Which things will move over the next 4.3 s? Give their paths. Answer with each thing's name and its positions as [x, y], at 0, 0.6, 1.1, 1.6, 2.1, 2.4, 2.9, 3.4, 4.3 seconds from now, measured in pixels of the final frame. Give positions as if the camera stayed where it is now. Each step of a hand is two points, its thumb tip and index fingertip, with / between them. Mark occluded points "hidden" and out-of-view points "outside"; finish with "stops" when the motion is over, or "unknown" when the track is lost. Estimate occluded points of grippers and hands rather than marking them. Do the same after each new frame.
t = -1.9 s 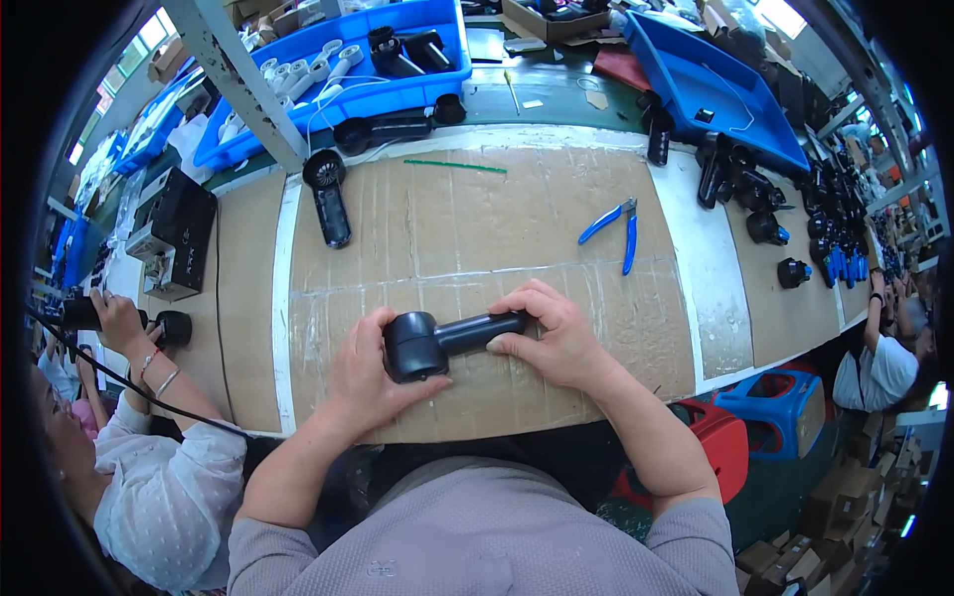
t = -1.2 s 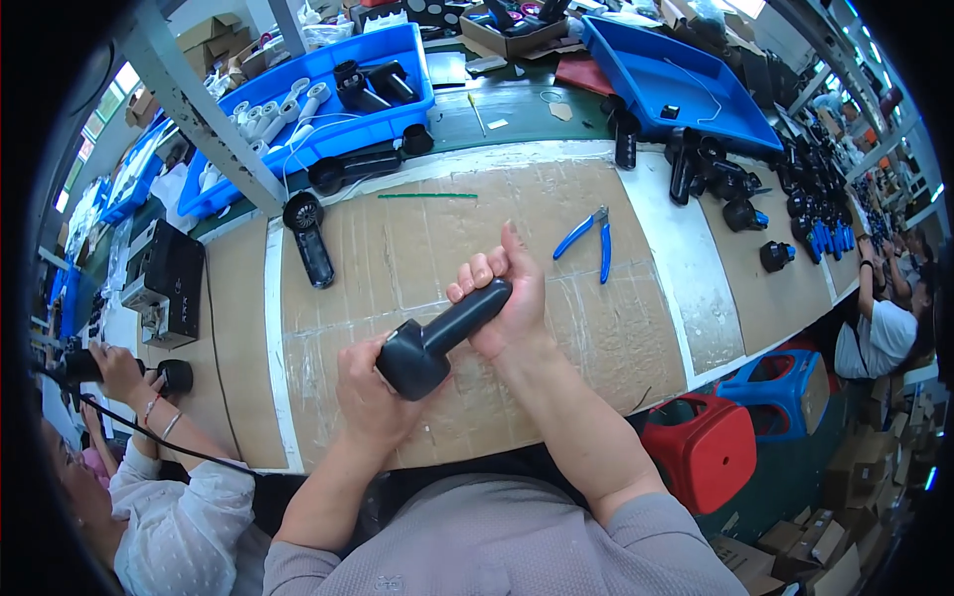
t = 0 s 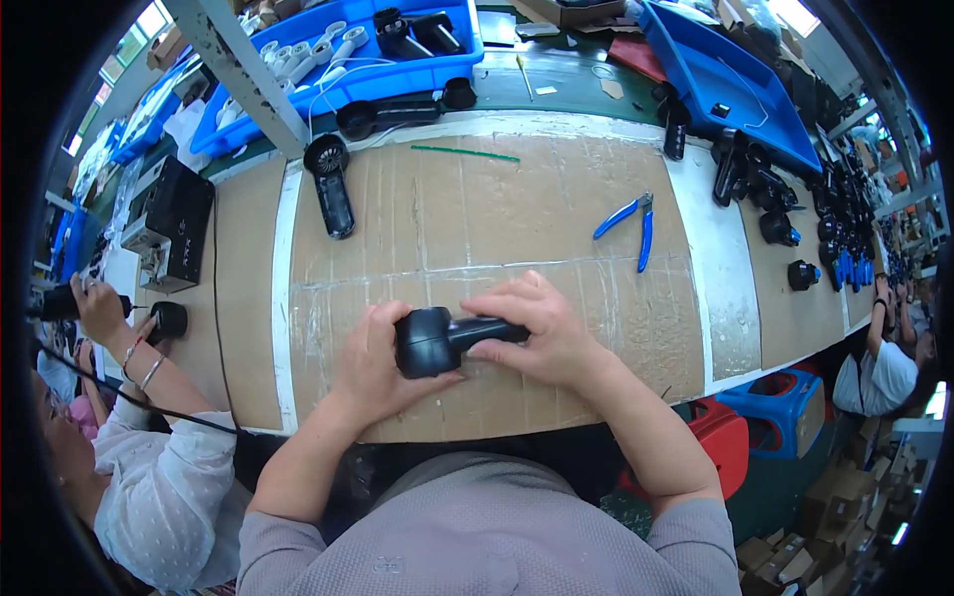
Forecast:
black handheld fan: [456, 335] [460, 341] [463, 343] [464, 334] [473, 269] [485, 280] [505, 284] [520, 279] [409, 278]
left hand: [450, 368]/[406, 303] [451, 373]/[420, 308] [452, 374]/[422, 312] [458, 371]/[422, 306] [437, 263]/[453, 284] [436, 267]/[489, 307] [441, 283]/[487, 315] [474, 290]/[497, 309] [378, 279]/[363, 252]
right hand: [482, 330]/[480, 310] [483, 349]/[476, 327] [484, 353]/[479, 332] [488, 345]/[483, 325] [541, 162]/[507, 184] [565, 169]/[531, 193] [583, 175]/[542, 204] [621, 177]/[573, 211] [444, 263]/[447, 230]

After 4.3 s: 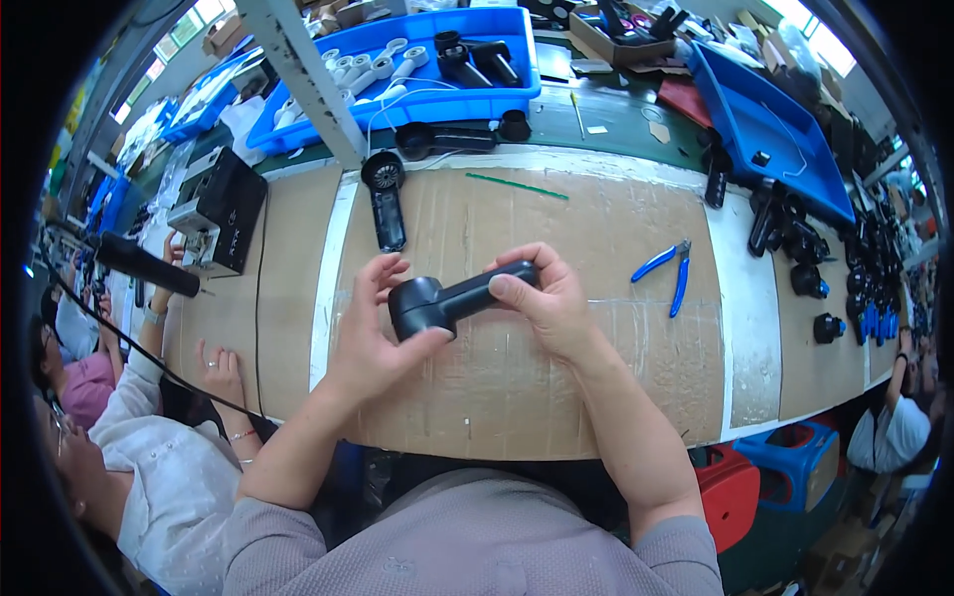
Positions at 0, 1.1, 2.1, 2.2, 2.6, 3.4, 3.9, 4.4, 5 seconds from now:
black handheld fan: [453, 301] [471, 345] [453, 341] [457, 340] [457, 356] [485, 296] [484, 287] [482, 296] [482, 298]
left hand: [425, 298]/[411, 271] [462, 359]/[466, 332] [455, 367]/[432, 309] [460, 365]/[438, 307] [464, 367]/[442, 314] [478, 338]/[465, 245] [501, 305]/[483, 236] [494, 312]/[481, 248] [494, 308]/[482, 251]
right hand: [488, 291]/[494, 259] [497, 361]/[487, 331] [441, 361]/[465, 324] [438, 357]/[471, 329] [436, 351]/[484, 345] [485, 316]/[472, 292] [483, 315]/[472, 248] [474, 322]/[466, 263] [475, 321]/[468, 266]

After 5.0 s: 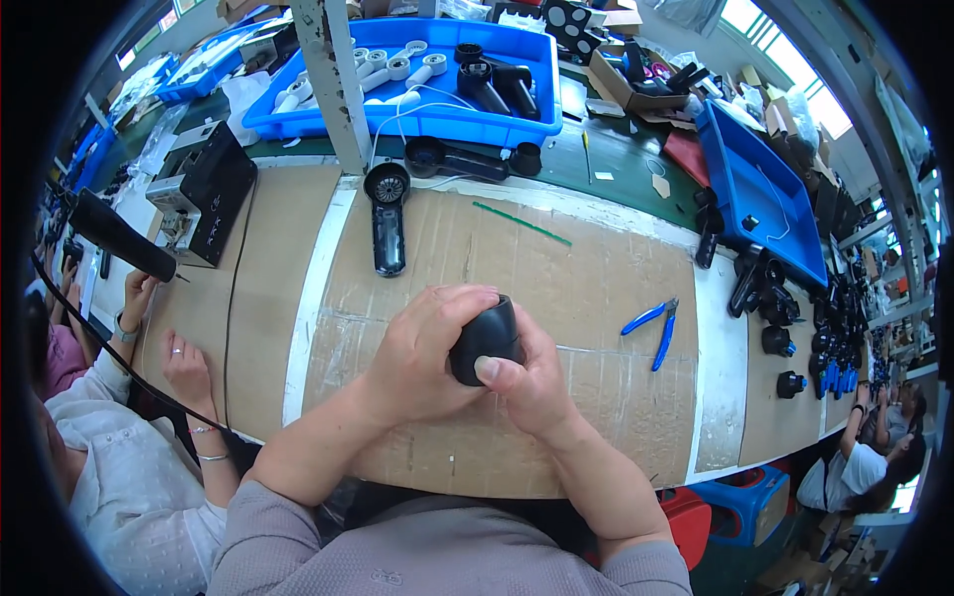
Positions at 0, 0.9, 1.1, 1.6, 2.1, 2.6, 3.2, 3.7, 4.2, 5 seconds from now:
black handheld fan: [487, 343] [488, 359] [444, 303] [440, 312] [462, 305] [460, 307] [446, 320] [454, 340] stops
left hand: [496, 353]/[500, 299] [500, 371]/[509, 315] [422, 265]/[424, 236] [412, 249]/[428, 229] [408, 237]/[438, 231] [404, 233]/[433, 230] [406, 242]/[441, 248] [411, 264]/[450, 261] [413, 262]/[452, 260] unknown
right hand: [479, 367]/[471, 305] [489, 355]/[475, 311] [462, 358]/[462, 325] [462, 359]/[438, 363] [510, 316]/[454, 344] [506, 319]/[446, 347] [471, 337]/[431, 349] [465, 348]/[440, 347] [478, 341]/[443, 344] [474, 347]/[447, 348]

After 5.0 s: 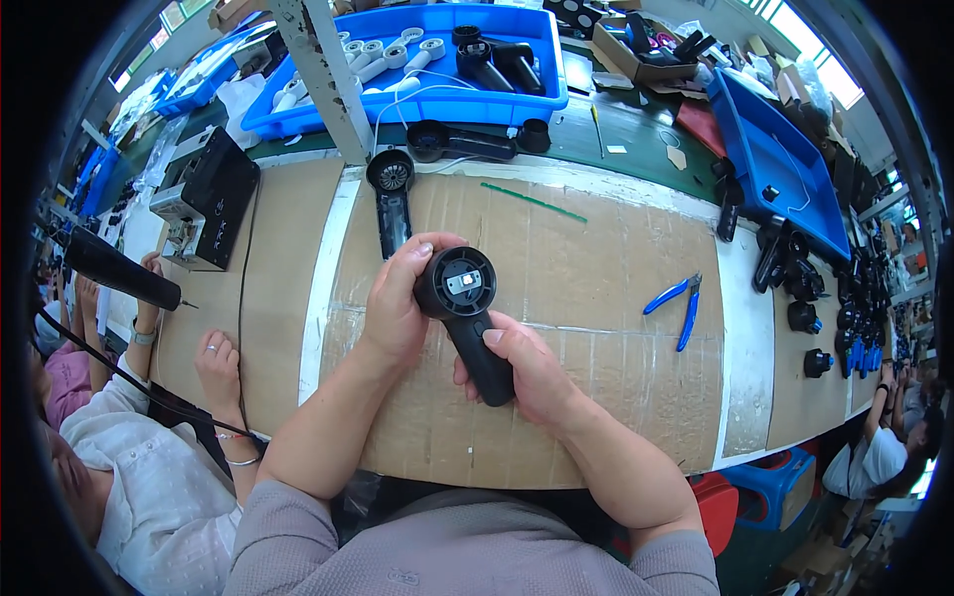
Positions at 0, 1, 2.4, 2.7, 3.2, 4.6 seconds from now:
right hand: [489, 333]/[461, 335] [477, 335]/[456, 337] [484, 332]/[460, 337] [476, 331]/[457, 341] [476, 330]/[456, 335] [483, 337]/[494, 298]

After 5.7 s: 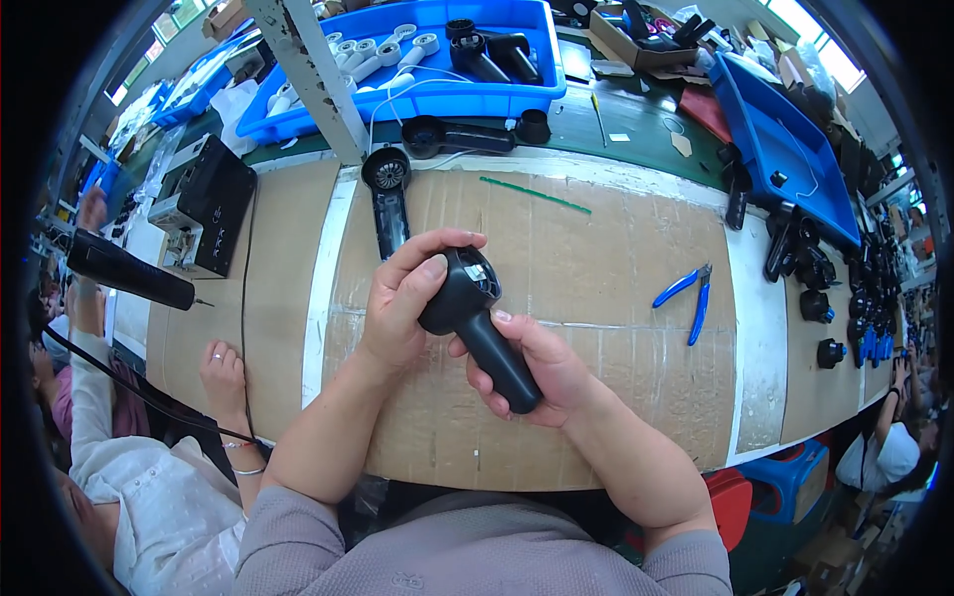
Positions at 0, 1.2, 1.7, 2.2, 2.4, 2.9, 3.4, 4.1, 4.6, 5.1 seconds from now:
black handheld fan: [475, 326] [476, 320] [474, 322] [477, 302] [478, 303] [476, 304] [475, 301] [475, 315] [479, 314] [483, 316]
left hand: [438, 267]/[473, 234] [425, 258]/[472, 231] [427, 256]/[478, 238] [416, 255]/[464, 228] [417, 253]/[460, 227] [413, 253]/[456, 229] [408, 246]/[454, 226] [421, 258]/[462, 224] [429, 245]/[469, 231] [435, 250]/[474, 232]
right hand: [501, 307]/[456, 347] [486, 322]/[468, 329] [480, 328]/[467, 329] [479, 332]/[489, 294] [480, 331]/[491, 291] [483, 328]/[492, 285] [482, 327]/[492, 286] [480, 343]/[474, 306] [492, 335]/[462, 316] [489, 319]/[468, 319]

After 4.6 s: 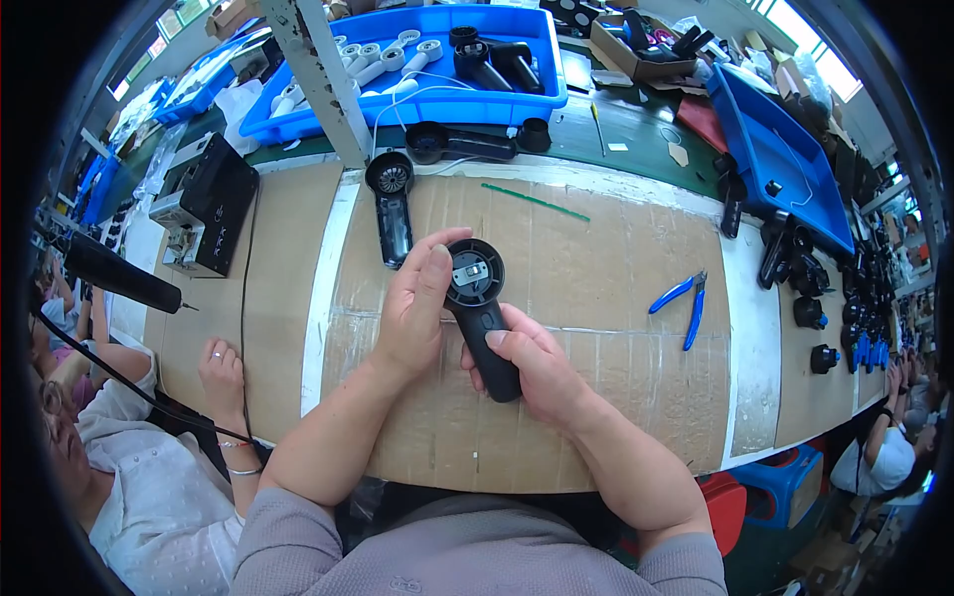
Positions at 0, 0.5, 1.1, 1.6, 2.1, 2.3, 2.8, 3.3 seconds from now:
black handheld fan: [480, 317] [484, 319] [493, 310] [494, 282] [524, 312] [532, 317] stops
left hand: [433, 248]/[471, 236] [439, 253]/[476, 237] [444, 256]/[462, 226] [503, 301]/[501, 269] [527, 349]/[519, 314] [531, 367]/[522, 337] [530, 363]/[507, 342] [533, 356]/[512, 350]
right hand: [493, 338]/[463, 320] [490, 323]/[469, 322] [497, 316]/[476, 311] [508, 310]/[489, 283] [542, 284]/[553, 251] [545, 280]/[545, 264] [535, 278]/[535, 279] [532, 273]/[533, 275]

